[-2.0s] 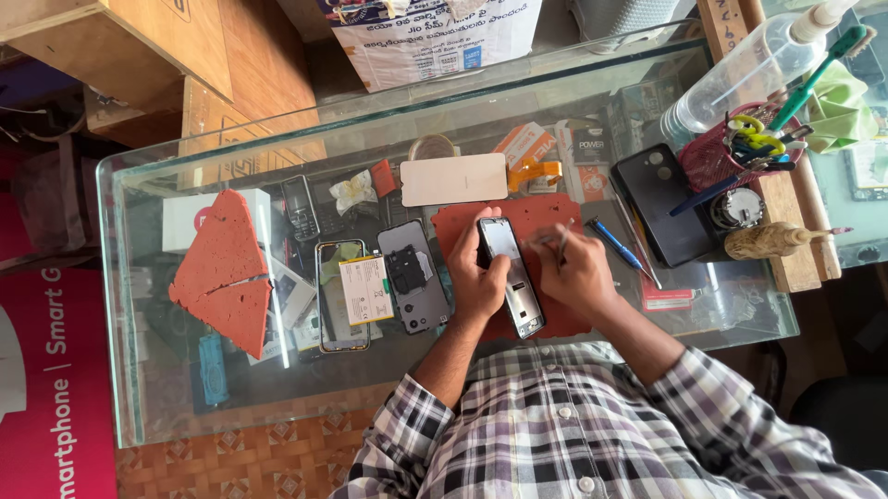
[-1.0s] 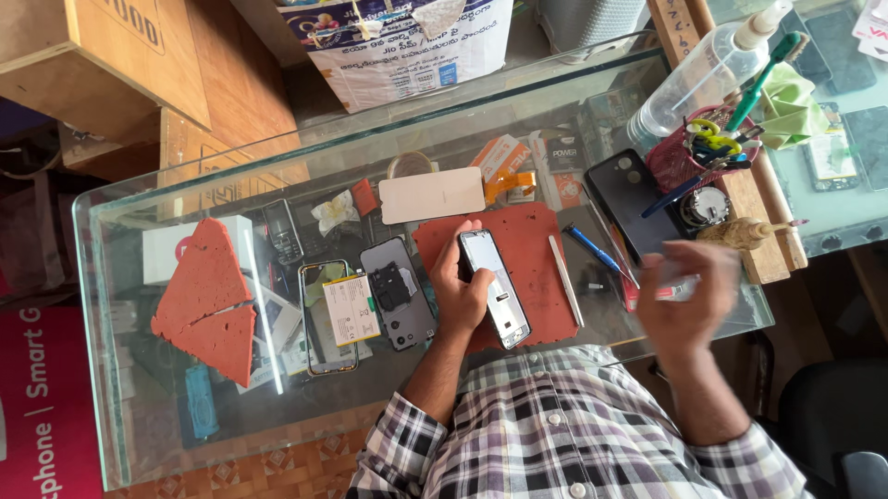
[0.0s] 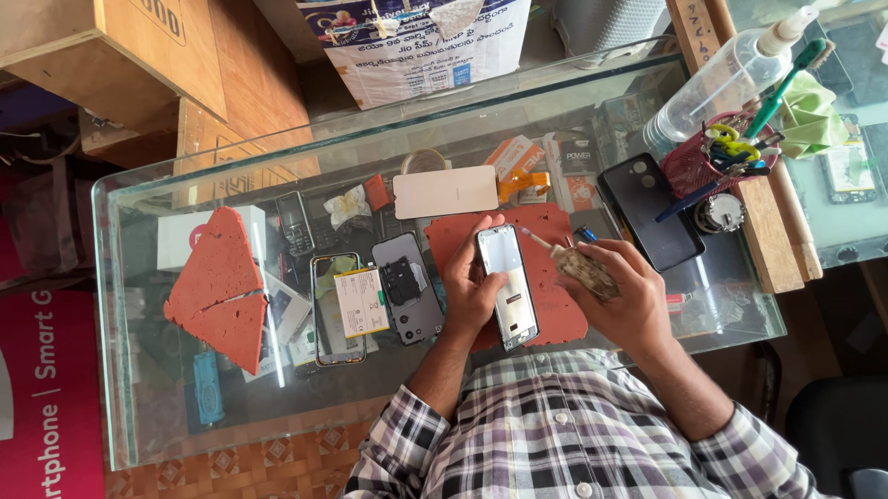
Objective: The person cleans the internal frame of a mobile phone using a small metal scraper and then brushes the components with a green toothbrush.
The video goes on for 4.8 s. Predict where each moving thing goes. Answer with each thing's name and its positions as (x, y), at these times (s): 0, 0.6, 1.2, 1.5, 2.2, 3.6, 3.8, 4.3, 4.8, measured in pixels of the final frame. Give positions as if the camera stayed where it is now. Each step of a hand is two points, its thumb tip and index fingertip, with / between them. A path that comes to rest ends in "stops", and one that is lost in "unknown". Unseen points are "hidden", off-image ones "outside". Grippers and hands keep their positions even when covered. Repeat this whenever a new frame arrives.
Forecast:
phone internal frame: (508, 287) (508, 286) (507, 286) (507, 286) (508, 286) (490, 272) stops
tape-wrapped needle-tip bottle: (583, 269) (573, 265) (577, 268) (578, 271) (593, 308) (589, 358) (590, 357) (614, 340) (618, 334)
left hand: (499, 274)/(488, 218) (498, 272)/(487, 218) (496, 273)/(487, 219) (496, 273)/(487, 218) (497, 271)/(487, 218) (468, 248)/(457, 217) (469, 248)/(456, 218) (470, 249)/(456, 217) (481, 256)/(456, 216)
right hand: (562, 282)/(581, 244) (551, 276)/(571, 241) (555, 280)/(576, 246) (557, 284)/(578, 249) (573, 323)/(586, 288) (574, 376)/(578, 335) (574, 374)/(580, 333) (595, 354)/(604, 316) (599, 349)/(607, 309)

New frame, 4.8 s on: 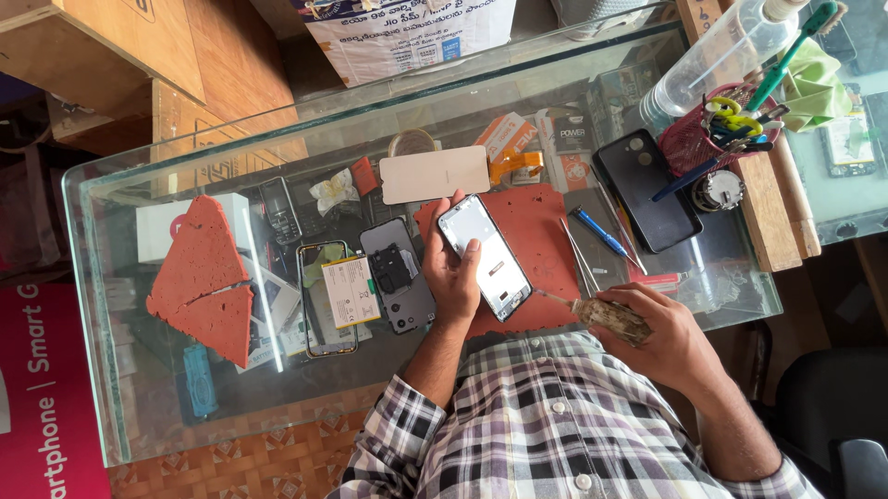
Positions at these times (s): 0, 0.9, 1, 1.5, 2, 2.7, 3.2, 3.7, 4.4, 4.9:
phone internal frame: (486, 258) (498, 272) (498, 272) (500, 275) (502, 275) (503, 274) (499, 277) (491, 271) stops
tape-wrapped needle-tip bottle: (613, 319) (753, 227) stops
metal tweezers: (579, 258) (579, 258) (579, 258) (568, 262) (574, 232) (554, 241) (523, 246) (518, 239) (513, 240) (500, 239)
left hand: (473, 243)/(446, 202) (489, 252)/(467, 203) (490, 250)/(468, 202) (492, 252)/(479, 206) (490, 252)/(480, 206) (491, 253)/(481, 208) (486, 255)/(477, 211) (482, 249)/(478, 204) (477, 246)/(471, 199) (475, 246)/(472, 201)
right hand: (594, 334)/(602, 294) (734, 232)/(785, 223) (747, 234)/(802, 236) (569, 272)/(577, 263) (546, 238)/(553, 228) (515, 223)/(518, 217) (509, 230)/(510, 219) (503, 227)/(504, 217) (502, 230)/(509, 227) (500, 228)/(503, 221)

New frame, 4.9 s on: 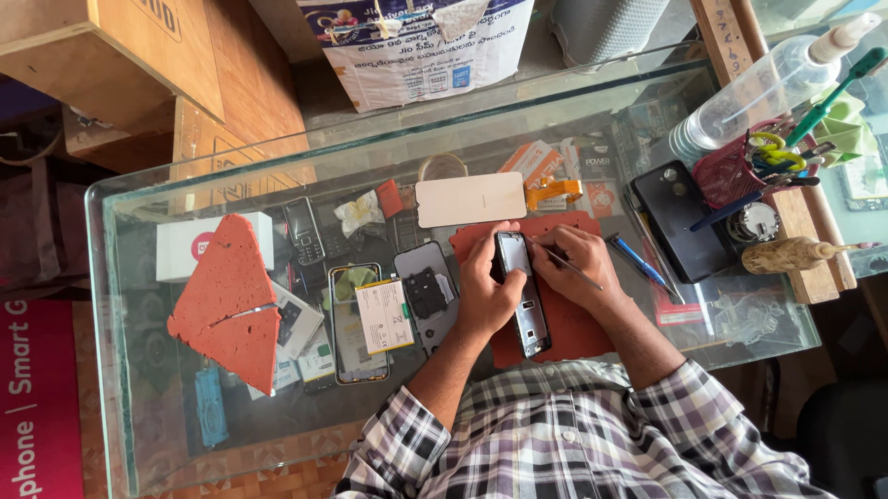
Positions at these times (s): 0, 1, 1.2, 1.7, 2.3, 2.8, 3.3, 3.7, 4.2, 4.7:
metal tweezers: (570, 268) (603, 367) (597, 369) (606, 378) (607, 384) (596, 387) (586, 361) (574, 328) (578, 338) (585, 355)
right hand: (537, 251)/(540, 244) (561, 349)/(570, 349) (560, 346)/(563, 341) (566, 354)/(572, 352) (567, 356)/(573, 352) (559, 354)/(569, 353) (551, 329)/(565, 332) (544, 308)/(551, 303) (546, 314)/(556, 313) (550, 326)/(561, 328)

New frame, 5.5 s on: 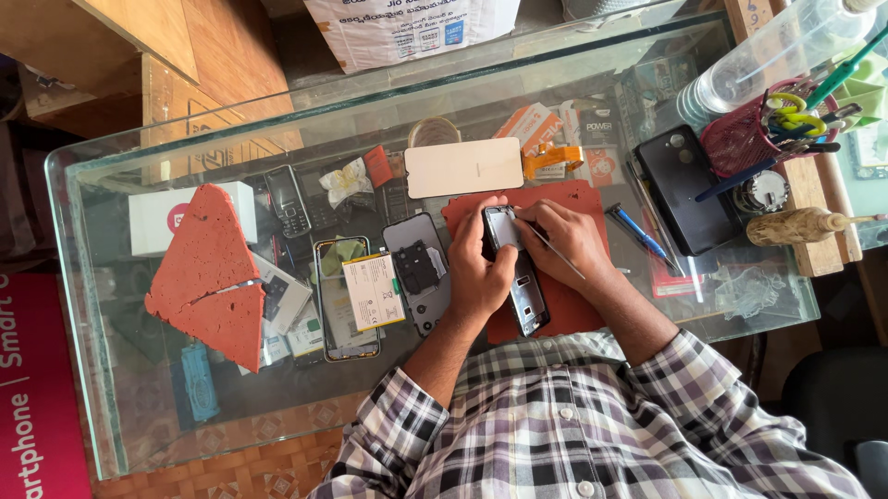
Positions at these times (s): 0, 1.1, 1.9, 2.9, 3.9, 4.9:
metal tweezers: (552, 248) (557, 276) (614, 338) (587, 270) stops
green toothbrush: (844, 72) (844, 72) (844, 72) (844, 72) (844, 72) (870, 60)
right hand: (518, 227)/(523, 217) (527, 258)/(540, 252) (575, 309)/(577, 309) (723, 212)/(744, 202) outside outside

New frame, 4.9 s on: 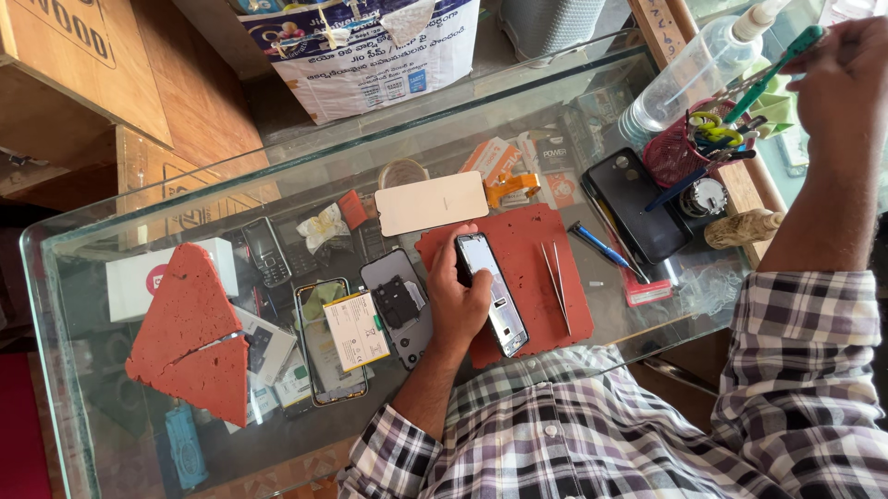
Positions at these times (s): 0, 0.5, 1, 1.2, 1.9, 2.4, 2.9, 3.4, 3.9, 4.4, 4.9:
metal tweezers: (556, 286) (556, 286) (557, 261) (581, 241) (602, 246) stops
thin metal scraper: hidden hidden hidden hidden (551, 265) (554, 265) (532, 262) (531, 262) (529, 267) (533, 286) (547, 316)
green toothbrush: (767, 76) (712, 89) stops
blue screwdriver: (601, 245) (601, 245) (601, 245) (587, 229) (612, 232) stops
right hand: (831, 37)/(822, 38) (792, 62)/(813, 58) (549, 274)/(568, 261) (586, 254)/(597, 234) (529, 251)/(520, 247) (528, 254)/(531, 252) (504, 248)/(507, 245) (503, 248)/(508, 247) (504, 257)/(510, 254) (510, 273)/(517, 272) (520, 301)/(530, 301)

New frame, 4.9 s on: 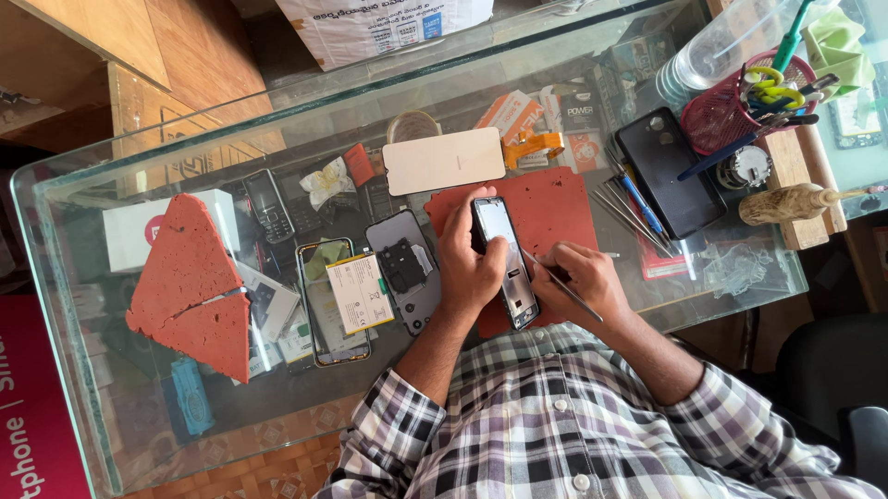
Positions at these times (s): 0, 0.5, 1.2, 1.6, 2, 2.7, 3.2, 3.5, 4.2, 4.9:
thin metal scraper: (565, 288) (580, 328) (597, 341) (590, 337) (589, 338) (586, 337) (584, 336) (578, 335) (578, 332) (570, 337)
right hand: (538, 270)/(547, 271) (549, 310)/(559, 309) (565, 321)/(571, 314) (559, 318)/(566, 312) (559, 318)/(567, 314) (556, 314)/(564, 310) (555, 313)/(562, 309) (550, 313)/(556, 308) (550, 306)/(560, 308) (544, 310)/(547, 302)

